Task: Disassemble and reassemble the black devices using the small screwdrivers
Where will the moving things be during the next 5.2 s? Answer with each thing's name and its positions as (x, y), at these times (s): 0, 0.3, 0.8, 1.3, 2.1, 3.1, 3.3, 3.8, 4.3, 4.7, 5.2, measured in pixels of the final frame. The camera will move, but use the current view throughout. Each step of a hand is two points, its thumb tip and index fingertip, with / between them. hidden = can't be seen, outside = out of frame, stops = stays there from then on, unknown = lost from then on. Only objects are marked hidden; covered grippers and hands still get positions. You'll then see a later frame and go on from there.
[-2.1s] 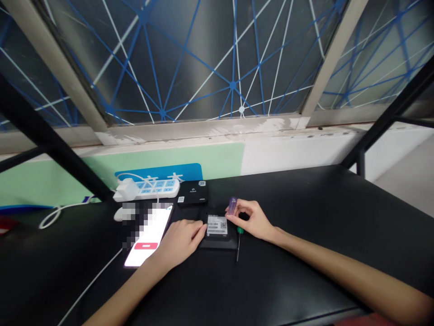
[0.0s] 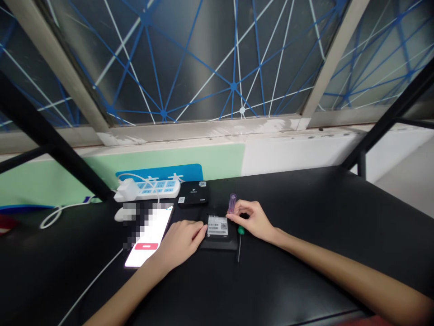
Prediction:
black set-top box with white label: (218, 229) (218, 229) (218, 229) (219, 229) (218, 229) (218, 229) (218, 228) (217, 222) (216, 218) (216, 218) (213, 224)
purple-handled screwdriver: (231, 206) (233, 207) (242, 197) (241, 205) (239, 220) (240, 230) stops
left hand: (206, 226)/(197, 241) (206, 226)/(198, 241) (206, 226)/(197, 241) (206, 226)/(197, 242) (206, 226)/(197, 241) (207, 229)/(204, 211) (207, 229)/(204, 208) (199, 216)/(200, 200) (196, 210)/(203, 218) (198, 211)/(208, 213) (196, 209)/(206, 207)
right hand: (228, 218)/(232, 216) (228, 218)/(232, 216) (237, 204)/(234, 199) (235, 206)/(234, 196) (230, 210)/(227, 199) (224, 240)/(220, 208) (224, 245)/(220, 208) (226, 239)/(224, 202) (233, 223)/(227, 211) (235, 224)/(229, 220) (230, 243)/(222, 233)

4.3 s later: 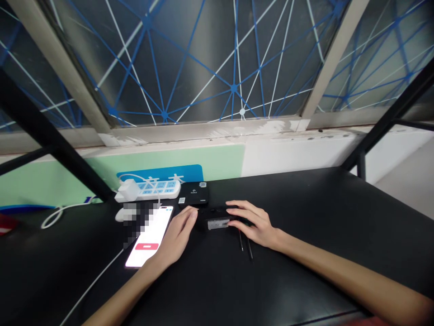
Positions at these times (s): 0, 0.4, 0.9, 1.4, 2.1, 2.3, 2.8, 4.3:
black set-top box with white label: (216, 218) (216, 219) (213, 224) (212, 227) (213, 233) (213, 233) (211, 236) (211, 236)
left hand: (197, 211)/(203, 219) (198, 212)/(208, 214) (196, 210)/(207, 208) (195, 209)/(203, 206) (199, 217)/(197, 213) (199, 218)/(197, 214) (204, 222)/(202, 212) (201, 221)/(188, 230)
right hand: (233, 224)/(227, 212) (235, 225)/(229, 220) (230, 243)/(223, 233) (227, 254)/(221, 243) (227, 247)/(223, 236) (227, 248)/(223, 234) (233, 263)/(220, 232) (228, 230)/(222, 215)

